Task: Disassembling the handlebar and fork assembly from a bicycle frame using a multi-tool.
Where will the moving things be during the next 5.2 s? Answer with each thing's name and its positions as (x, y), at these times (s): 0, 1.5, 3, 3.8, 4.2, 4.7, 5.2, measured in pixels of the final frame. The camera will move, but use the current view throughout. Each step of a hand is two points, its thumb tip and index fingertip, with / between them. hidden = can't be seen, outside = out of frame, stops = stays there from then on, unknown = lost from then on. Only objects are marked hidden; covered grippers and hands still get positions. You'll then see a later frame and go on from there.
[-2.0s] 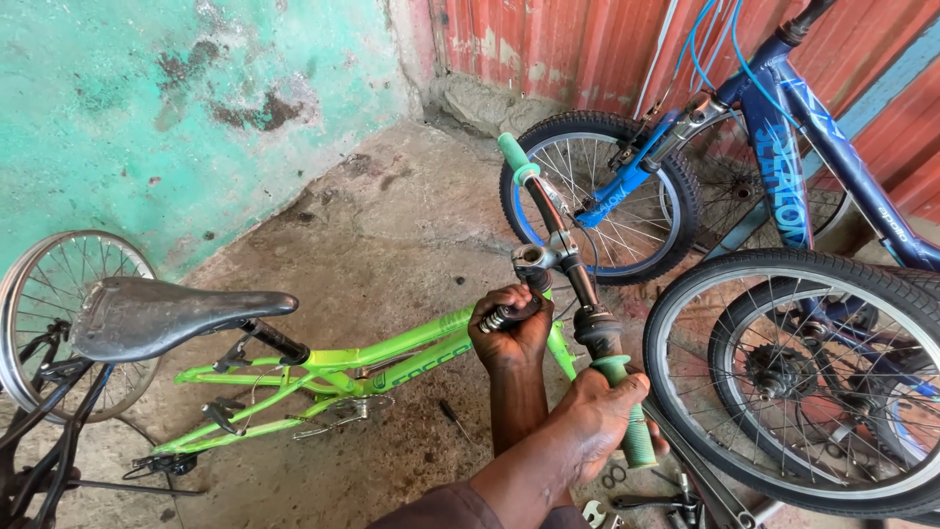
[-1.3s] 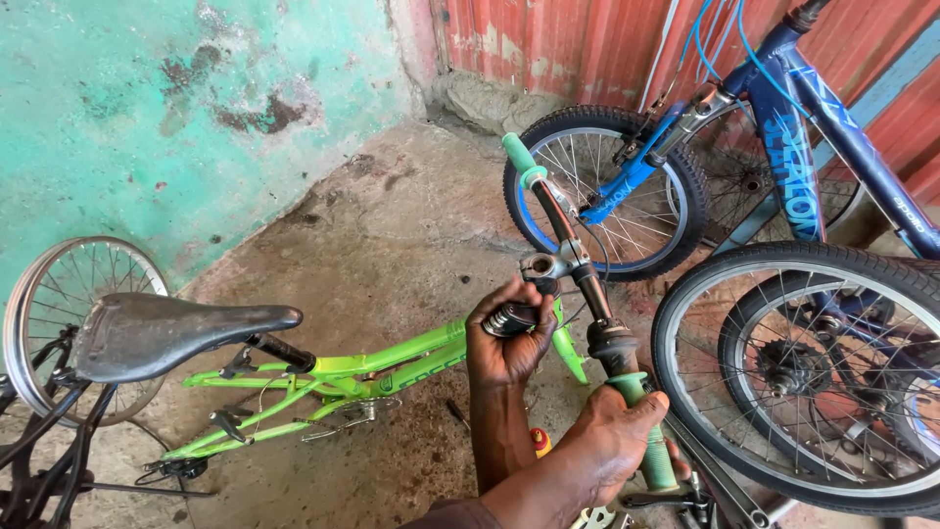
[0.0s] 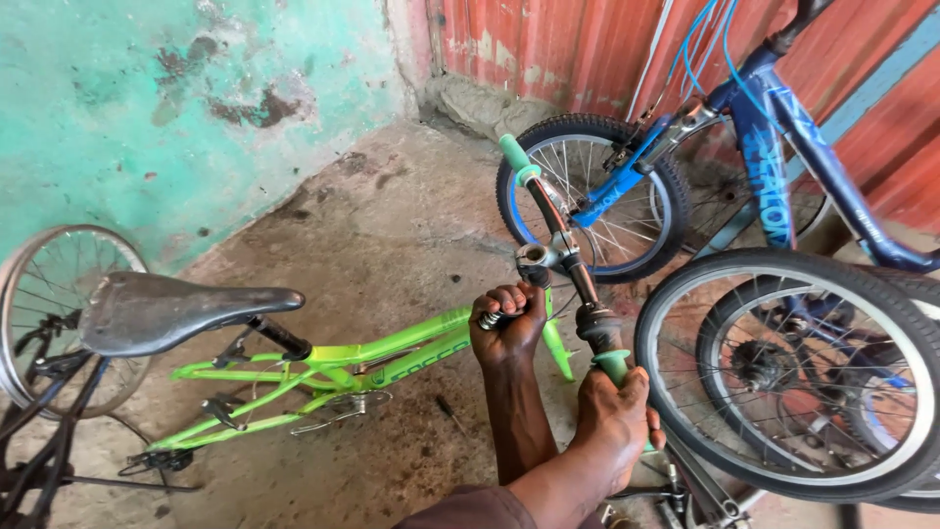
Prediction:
lime green bicycle frame with handlebar and fork: (394, 353) (384, 361) (393, 361) (404, 358) (409, 359) stops
black folding multi-tool: (499, 314) hidden hidden (567, 325) (540, 324) (537, 313) (535, 306)
left hand: (641, 372)/(643, 379) (524, 308)/(506, 307) (517, 306)/(516, 313) (569, 299)/(578, 317) (560, 328)/(538, 323) (554, 315)/(524, 288) (554, 308)/(525, 280)
right hand: (524, 283)/(532, 301) (692, 398)/(608, 365) (590, 392)/(602, 384) (600, 386)/(610, 389) (582, 375)/(600, 377) stops

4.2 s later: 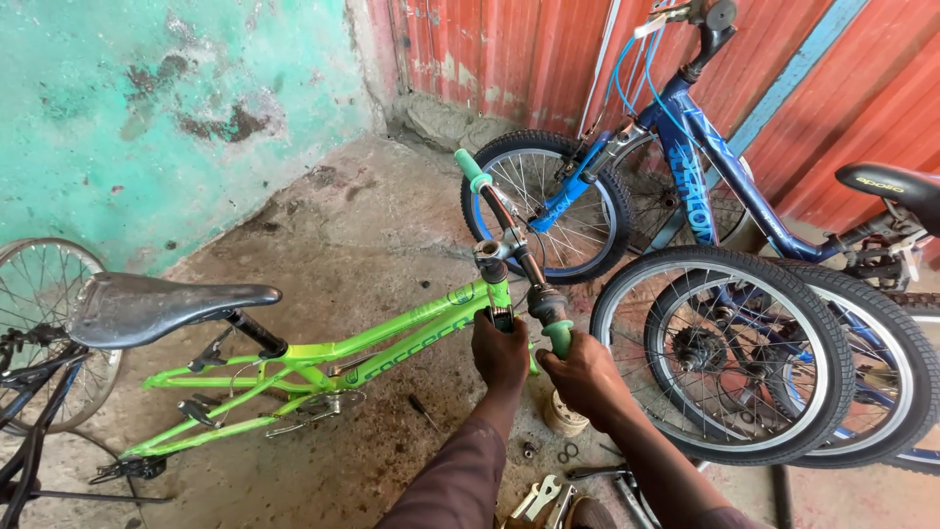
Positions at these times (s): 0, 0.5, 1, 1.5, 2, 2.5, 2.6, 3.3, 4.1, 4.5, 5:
black folding multi-tool: (501, 319) (496, 308) (494, 301) (498, 295) (519, 313) (499, 279) (515, 311) (510, 322) (493, 317) (494, 318) (501, 321)
left hand: (518, 322)/(499, 318) (511, 309)/(484, 285) (512, 302)/(485, 278) (518, 286)/(504, 287) (519, 289)/(508, 298) (521, 284)/(508, 299) (509, 280)/(505, 298) (503, 285)/(501, 309) (481, 293)/(506, 283) (478, 289)/(496, 302) (503, 282)/(503, 308)

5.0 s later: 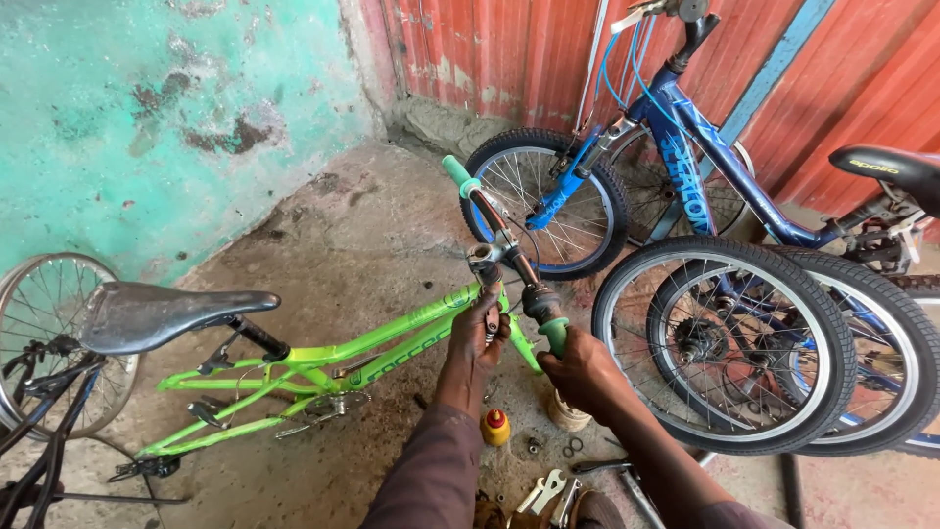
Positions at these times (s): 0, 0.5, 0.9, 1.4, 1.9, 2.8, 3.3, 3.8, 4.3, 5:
black folding multi-tool: (491, 322) (485, 297) (507, 310) (494, 312) (515, 307) (493, 309) (488, 300) (503, 311) (499, 318) (478, 313)
left hand: (490, 282)/(492, 308) (497, 296)/(492, 314) (477, 291)/(498, 299) (471, 282)/(497, 285) (508, 279)/(507, 295) (465, 293)/(491, 295) (519, 296)/(471, 303) (469, 285)/(501, 295) (500, 283)/(497, 299) (467, 292)/(484, 291)

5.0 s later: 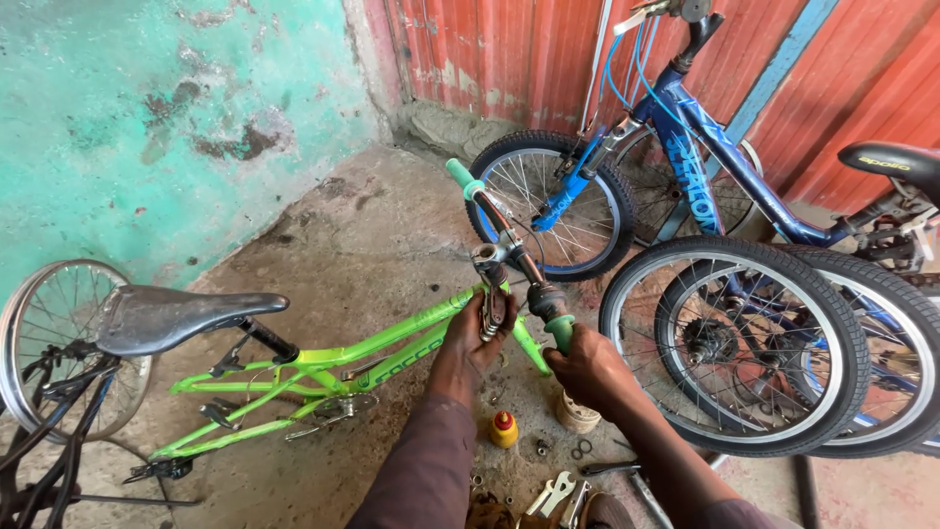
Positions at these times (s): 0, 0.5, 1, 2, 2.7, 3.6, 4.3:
black folding multi-tool: (492, 313) (501, 311) (511, 309) (489, 321) (476, 398) hidden hidden
left hand: (482, 292)/(498, 292) (507, 299)/(479, 292) (485, 287)/(513, 288) (474, 301)/(497, 301) (482, 393)/(484, 414) (510, 340)/(489, 325) (528, 317)/(531, 322)
right hand: (552, 364)/(568, 367) (541, 357)/(564, 361) (540, 357)/(561, 362) (536, 359)/(560, 361) (536, 355)/(562, 357) (572, 392)/(592, 391) (511, 389)/(521, 390)

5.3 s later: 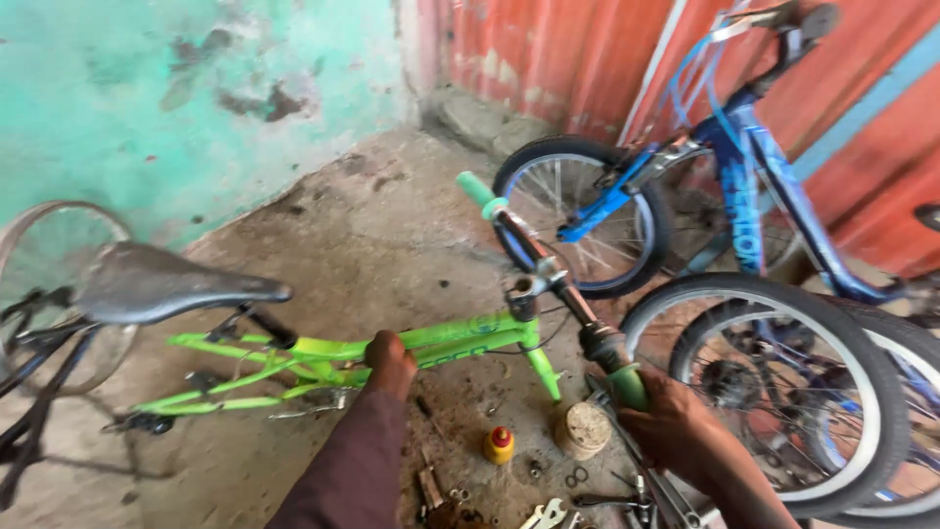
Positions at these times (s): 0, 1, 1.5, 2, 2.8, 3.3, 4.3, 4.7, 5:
lime green bicycle frame with handlebar and fork: (394, 350) (353, 258) (339, 273) (389, 278) (399, 306) (375, 316) (369, 311) (367, 300) (368, 300)
left hand: (386, 340)/(390, 335) (357, 251)/(364, 252) (349, 266)/(354, 263) (399, 285)/(396, 293) (408, 379)/(405, 373) (405, 429)/(376, 410) (413, 409)/(396, 407) (399, 405)/(386, 408) (408, 404)/(389, 400)
right hand: (621, 419)/(619, 398) (539, 435)/(542, 414) (472, 465)/(454, 467) (412, 517)/(422, 481) (319, 508)/(338, 494) (421, 370)/(428, 317) (341, 388)/(400, 357) (375, 396)/(413, 351) (383, 385)/(426, 346)

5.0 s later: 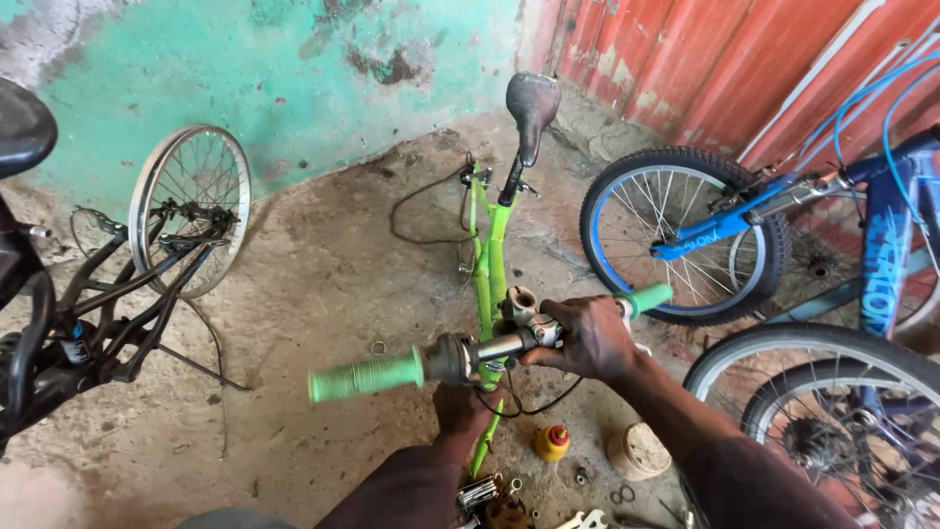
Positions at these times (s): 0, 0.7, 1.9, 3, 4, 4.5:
lime green bicycle frame with handlebar and fork: (492, 279) (497, 298) (499, 286) (499, 287) (503, 300) (499, 291)
left hand: (498, 388)/(480, 380) (508, 385)/(490, 391) (518, 386)/(500, 389) (509, 389)/(492, 389) (513, 416)/(494, 407) (518, 399)/(498, 392)
right hand: (520, 365)/(559, 336) (530, 379)/(568, 346) (651, 367)/(668, 385) (632, 239)/(614, 283) (629, 358)/(662, 344) (615, 347)/(652, 327)

